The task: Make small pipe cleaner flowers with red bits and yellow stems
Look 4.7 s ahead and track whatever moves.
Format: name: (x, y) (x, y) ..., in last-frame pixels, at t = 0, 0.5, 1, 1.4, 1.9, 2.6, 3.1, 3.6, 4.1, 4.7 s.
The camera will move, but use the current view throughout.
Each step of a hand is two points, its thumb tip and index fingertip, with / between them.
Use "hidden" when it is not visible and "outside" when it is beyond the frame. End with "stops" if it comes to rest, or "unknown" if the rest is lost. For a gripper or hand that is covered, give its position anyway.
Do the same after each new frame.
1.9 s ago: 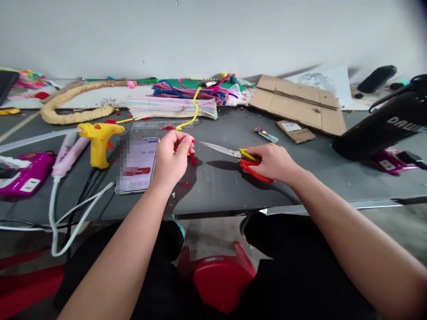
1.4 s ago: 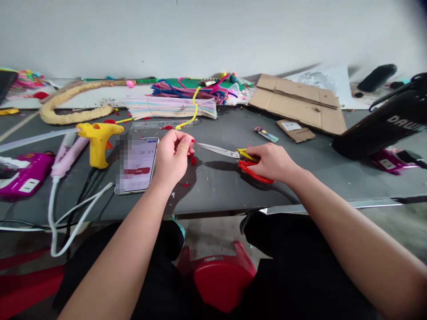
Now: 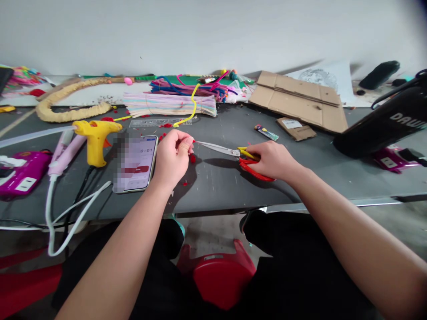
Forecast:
short red pipe cleaner piece: (193, 141) (193, 141) (194, 141) (194, 142) (193, 141) (193, 141) (193, 141) (193, 141) (191, 140) (178, 145)
left hand: (190, 139)/(191, 144) (189, 139)/(191, 143) (189, 139)/(191, 143) (189, 140)/(190, 144) (188, 139)/(190, 143) (188, 139)/(190, 143) (189, 139)/(190, 143) (188, 140)/(190, 143) (185, 136)/(187, 141) (175, 152)/(180, 150)

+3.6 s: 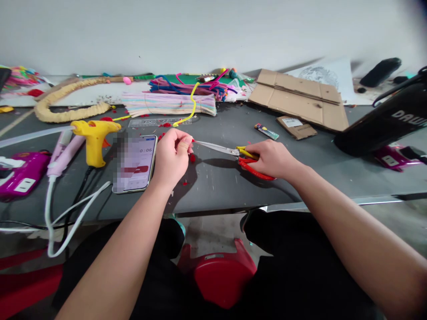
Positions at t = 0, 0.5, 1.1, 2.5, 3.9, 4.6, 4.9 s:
short red pipe cleaner piece: (193, 140) (190, 139) (177, 145) hidden hidden hidden hidden
red pipe cleaner piece: (166, 125) (166, 125) (166, 125) (164, 124) (191, 142) stops
left hand: (188, 139)/(190, 142) (185, 136)/(187, 140) (175, 151)/(179, 149) (160, 127)/(161, 128) (187, 143)/(188, 145) stops

